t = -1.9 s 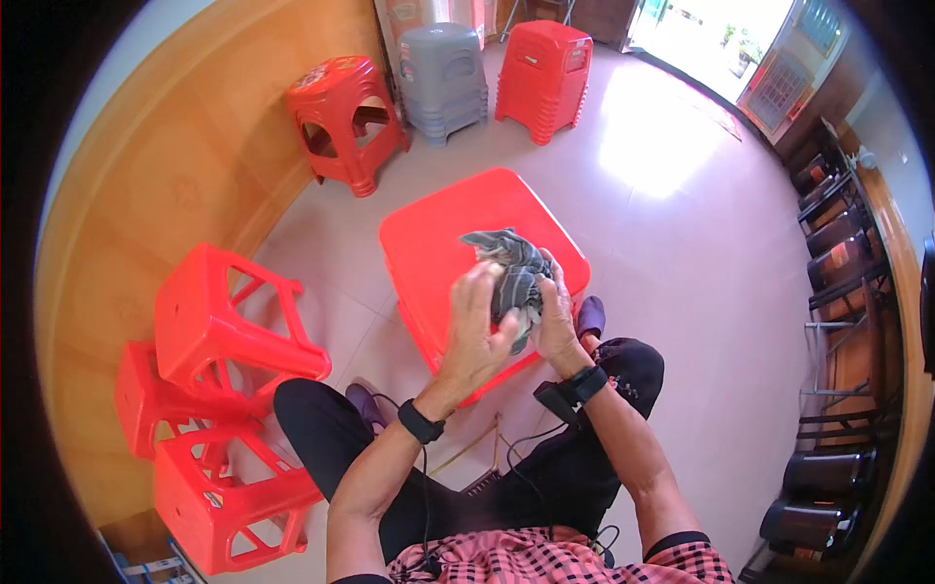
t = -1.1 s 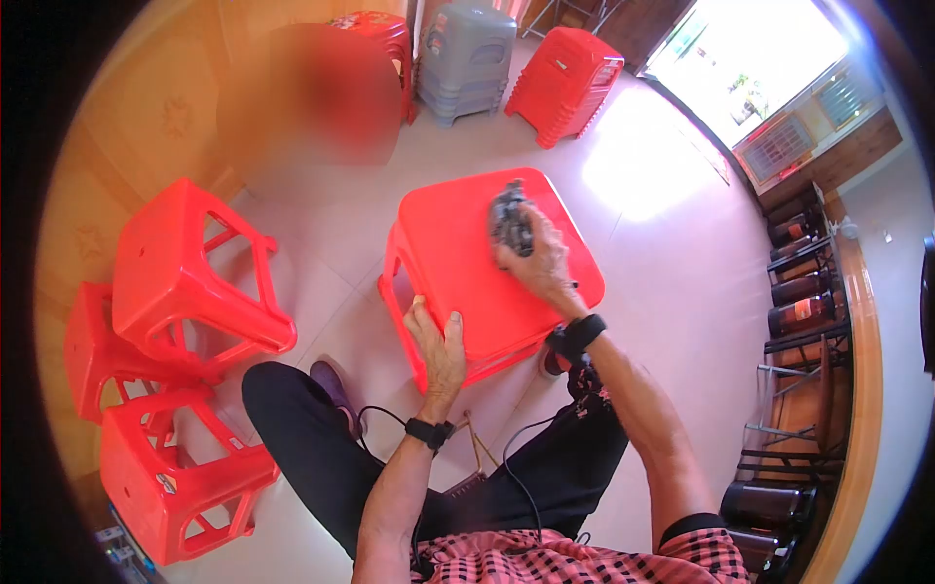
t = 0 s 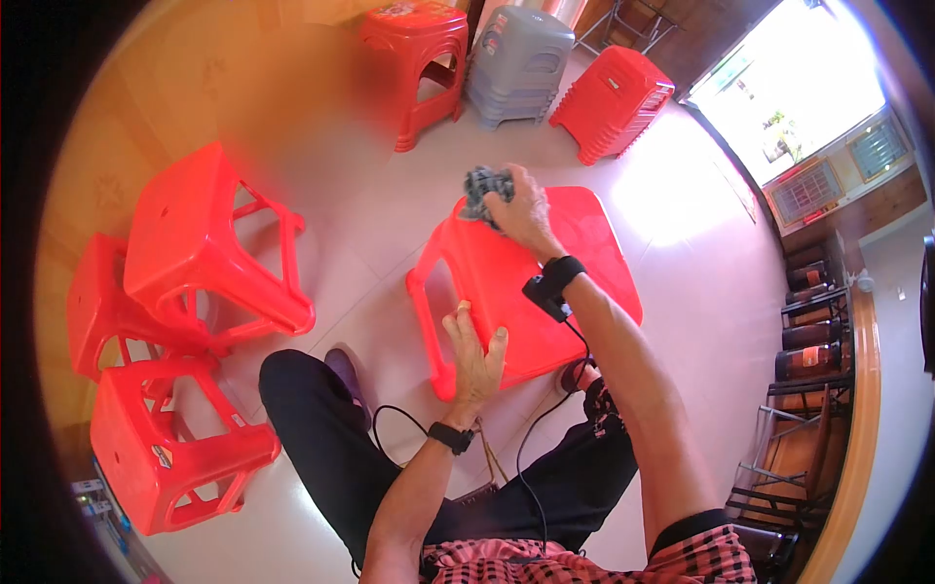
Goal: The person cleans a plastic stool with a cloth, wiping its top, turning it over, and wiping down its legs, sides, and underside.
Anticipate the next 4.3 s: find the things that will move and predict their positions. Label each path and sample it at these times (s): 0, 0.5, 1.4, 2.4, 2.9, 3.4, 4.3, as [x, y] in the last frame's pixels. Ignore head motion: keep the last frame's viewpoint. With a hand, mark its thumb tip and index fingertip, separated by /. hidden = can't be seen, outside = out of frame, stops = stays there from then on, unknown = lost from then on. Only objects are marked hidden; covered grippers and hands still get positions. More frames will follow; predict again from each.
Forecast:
red plastic stool: [519, 289] [555, 279] [540, 296] [550, 297] [557, 291] [543, 290] [540, 281]
grey striped cloth: [485, 194] [498, 291] [610, 277] [563, 377] [560, 372] [506, 387] [573, 259]
left hand: [501, 326]/[466, 300] [499, 323]/[465, 293] [502, 322]/[468, 299] [498, 319]/[465, 294] [503, 317]/[479, 294] [475, 321]/[463, 304] [454, 363]/[454, 357]
right hand: [490, 194]/[510, 165] [521, 312]/[524, 269] [617, 288]/[633, 265] [577, 379]/[596, 370] [565, 371]/[585, 358] [513, 380]/[505, 372] [594, 227]/[585, 228]

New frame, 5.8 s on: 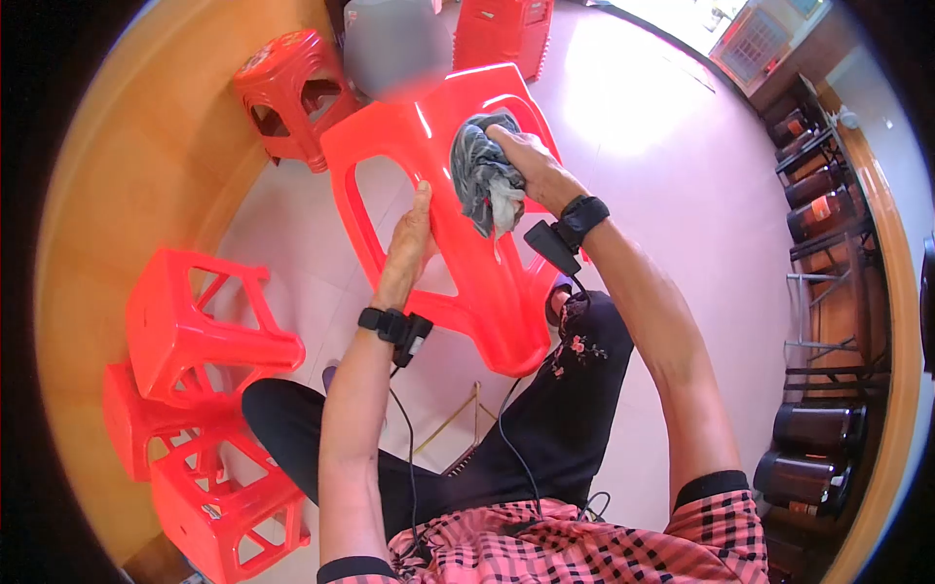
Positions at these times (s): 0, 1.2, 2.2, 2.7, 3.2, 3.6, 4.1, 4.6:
red plastic stool: [450, 212] [464, 185] [471, 171] [458, 188] [452, 189] [457, 192] [466, 197] [464, 196]
grey striped cloth: [485, 172] [497, 263] [489, 304] [498, 252] [457, 264] [515, 240] [460, 263] [533, 237]
left hand: [418, 178]/[456, 195] [425, 123]/[449, 132] [417, 114]/[442, 125] [392, 137]/[410, 136] [417, 173]/[354, 156] [420, 168]/[373, 143] [429, 183]/[369, 154] [433, 167]/[373, 140]
right hand: [487, 132]/[479, 143] [492, 274]/[506, 231] [502, 310]/[499, 277] [512, 234]/[529, 217] [456, 256]/[474, 234] [535, 228]/[551, 209] [463, 264]/[480, 249] [542, 238]/[563, 227]

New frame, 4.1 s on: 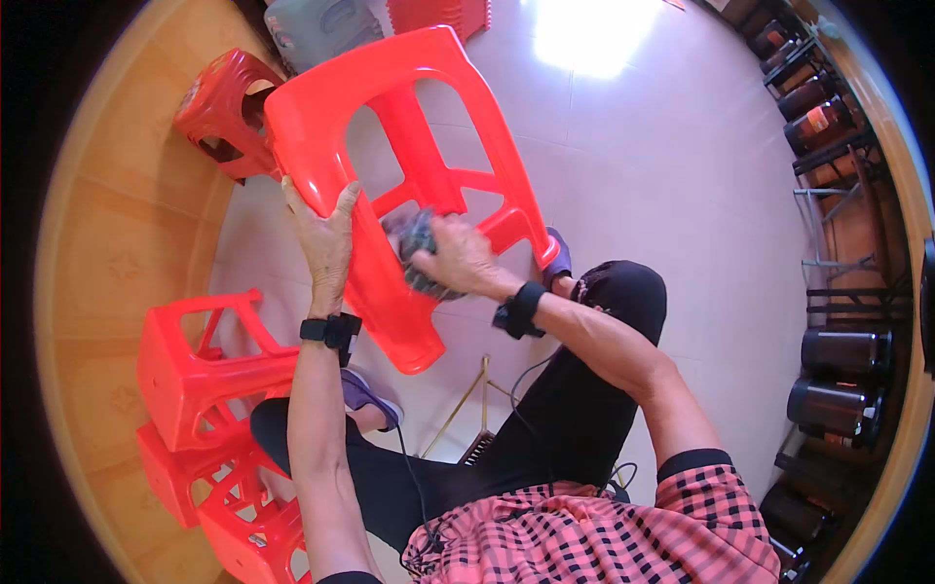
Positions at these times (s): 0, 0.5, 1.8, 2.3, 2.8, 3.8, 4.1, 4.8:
red plastic stool: [402, 182] [400, 181] [394, 173] [391, 170] [376, 180] [366, 177] [349, 199] [394, 242]
grey striped cloth: [418, 251] [495, 202] [423, 255] [433, 307] [413, 297] [452, 251] [453, 263] [449, 299]
left hand: [355, 181]/[289, 170] [354, 162]/[289, 153] [345, 143]/[281, 149] [328, 145]/[281, 150] [327, 146]/[269, 158] [310, 173]/[316, 169] [335, 174]/[335, 163] [388, 206]/[391, 208]
right hand: [420, 252]/[437, 230] [505, 201]/[526, 183] [422, 281]/[440, 245] [453, 332]/[454, 310] [430, 323]/[427, 296] [454, 237]/[473, 194] [455, 249]/[465, 222] [448, 274]/[457, 246]

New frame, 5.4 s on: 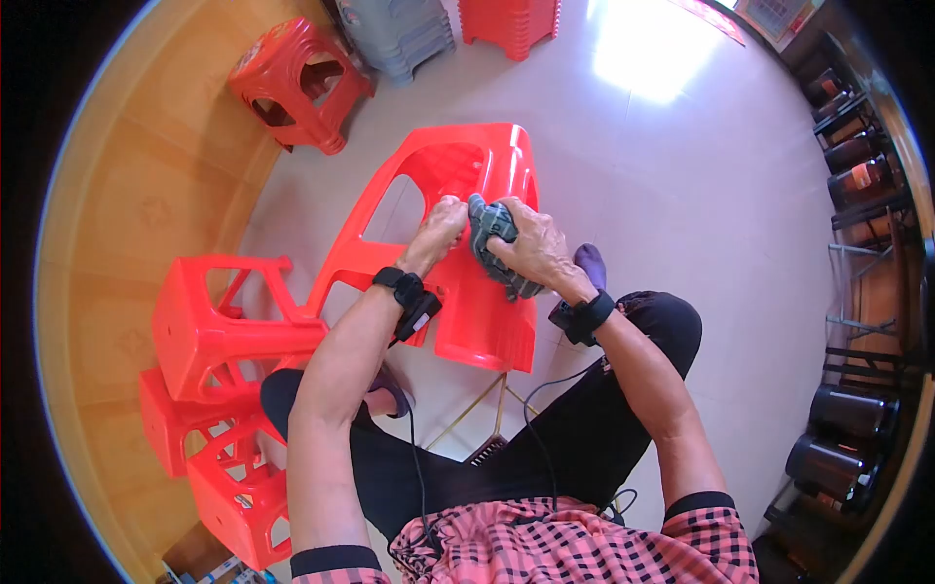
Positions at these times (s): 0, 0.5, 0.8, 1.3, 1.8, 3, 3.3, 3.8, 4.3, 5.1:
red plastic stool: [446, 241] [452, 243] [442, 247] [425, 250] [427, 232] [436, 232] [424, 233] [431, 238] [418, 255] [418, 271]
grey striped cloth: [498, 242] [519, 244] [523, 247] [457, 264] [363, 249] [355, 243] [428, 166] [519, 167] [514, 256] [386, 239]
left hand: [462, 200]/[466, 209] [398, 221]/[380, 193] [365, 280]/[334, 265] [370, 294]/[339, 267] [381, 299]/[345, 272] [382, 295]/[346, 271] [381, 297]/[346, 271] [379, 291]/[344, 269] [368, 282]/[345, 278] [331, 279]/[349, 295]
right hand: [494, 236]/[503, 203] [517, 243]/[528, 215] [520, 239]/[535, 220] [446, 257]/[470, 240] [356, 244]/[358, 223] [365, 236]/[356, 216] [420, 144]/[423, 125] [518, 155]/[533, 143] [517, 248]/[538, 236] [377, 225]/[382, 203]

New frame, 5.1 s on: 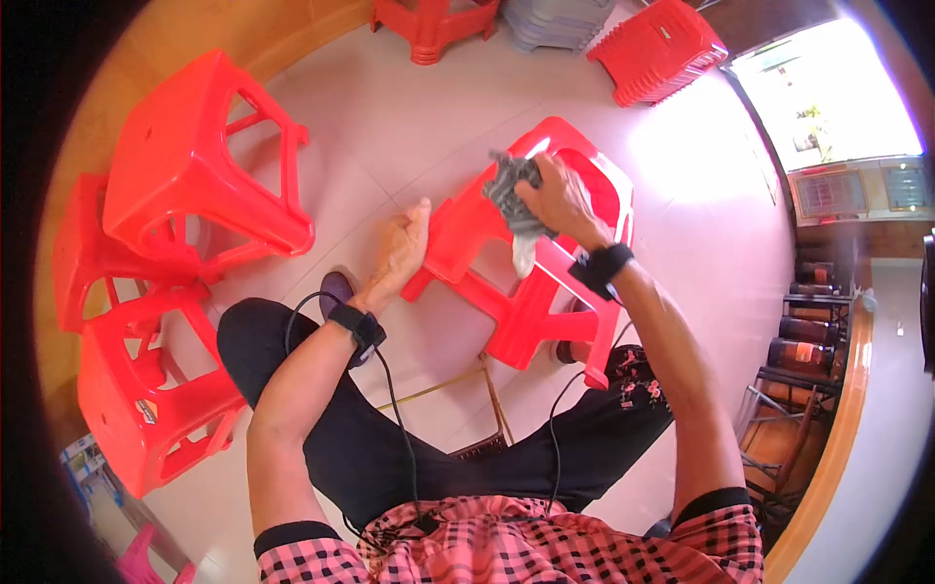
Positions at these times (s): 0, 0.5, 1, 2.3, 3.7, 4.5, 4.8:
red plastic stool: [526, 251] [532, 247] [531, 259] [561, 256] [531, 223] [546, 239] [527, 221]
grey striped cloth: [516, 200] [444, 223] [478, 203] [577, 365] [634, 256] [587, 248] [564, 252]
left hand: [421, 197]/[416, 222] [413, 191]/[412, 191] [405, 186]/[412, 197] [447, 200]/[441, 213] [527, 265]/[537, 235] [519, 302]/[552, 307] [486, 277]/[509, 274]
right hand: [522, 183]/[535, 164] [451, 240]/[462, 213] [483, 190]/[498, 181] [589, 374]/[603, 357] [657, 259]/[658, 246] [603, 237]/[605, 234] [572, 238]/[575, 247]

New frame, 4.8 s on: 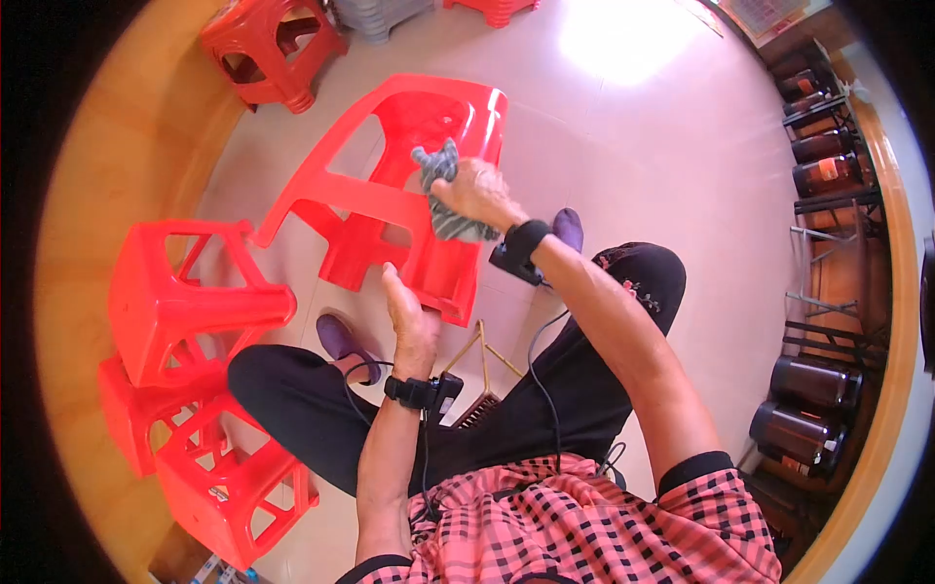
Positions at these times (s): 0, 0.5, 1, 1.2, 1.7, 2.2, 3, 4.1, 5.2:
red plastic stool: [394, 190] [393, 183] [395, 185] [397, 184] [401, 190] [400, 181] [394, 177] [389, 178] [367, 198]
grey striped cloth: [446, 194] [413, 264] [420, 299] [435, 307] [478, 250] [451, 291] [487, 142] [473, 149] [265, 197]
left hand: [382, 258]/[414, 242] [368, 269]/[400, 252] [390, 262]/[410, 248] [385, 267]/[409, 253] [400, 258]/[403, 252] [408, 259]/[400, 254] [428, 267]/[423, 268] [424, 267]/[424, 270] [429, 259]/[414, 273]
right hand: [438, 178]/[459, 181] [411, 278]/[428, 259] [420, 306]/[419, 289] [439, 315]/[436, 298] [476, 238]/[486, 234] [453, 292]/[463, 279] [485, 114]/[504, 113] [501, 121]/[499, 126] [284, 188]/[263, 181]

